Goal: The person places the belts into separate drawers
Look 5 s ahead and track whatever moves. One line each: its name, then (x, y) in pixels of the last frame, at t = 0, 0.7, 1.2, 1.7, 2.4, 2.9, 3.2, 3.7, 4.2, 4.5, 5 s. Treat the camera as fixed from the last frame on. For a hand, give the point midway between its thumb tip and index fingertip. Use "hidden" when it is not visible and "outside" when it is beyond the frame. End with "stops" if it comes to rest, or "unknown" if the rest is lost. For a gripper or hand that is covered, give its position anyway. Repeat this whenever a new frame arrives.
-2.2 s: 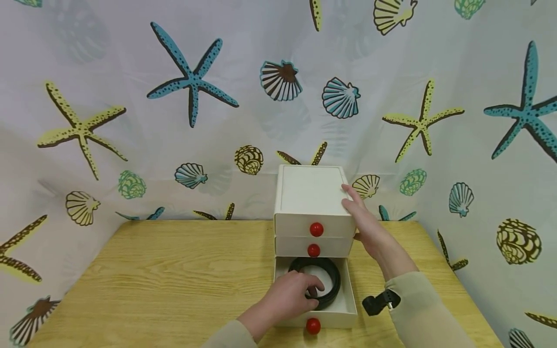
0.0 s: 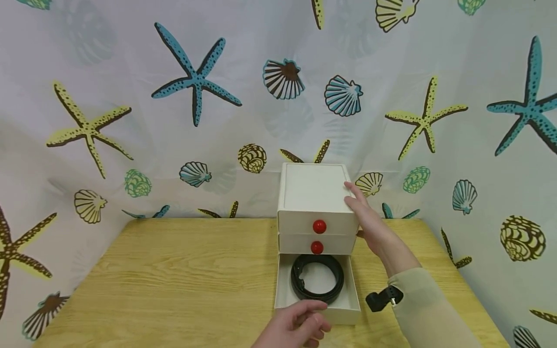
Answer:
white drawer with red knob: (318, 300) (318, 300) (318, 300) (318, 300) (317, 300) (318, 299) (318, 297) (318, 288) (318, 278) (317, 272) (315, 266)
left hand: (307, 297) (307, 315) (307, 318) (303, 318) (302, 315) (304, 313) (305, 309) (306, 295) (302, 279) (302, 272) (299, 262)

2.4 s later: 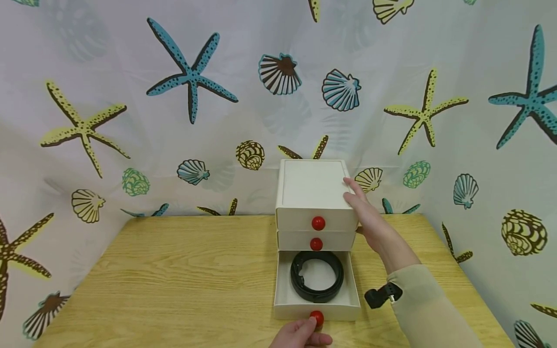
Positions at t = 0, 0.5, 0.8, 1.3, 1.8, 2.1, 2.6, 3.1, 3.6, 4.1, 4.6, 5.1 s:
white drawer with red knob: (317, 297) (317, 296) (318, 294) (318, 285) (317, 275) (316, 269) (314, 263) stops
left hand: (302, 312) (303, 310) (304, 306) (305, 292) (302, 276) (301, 269) (299, 259) (298, 255) stops

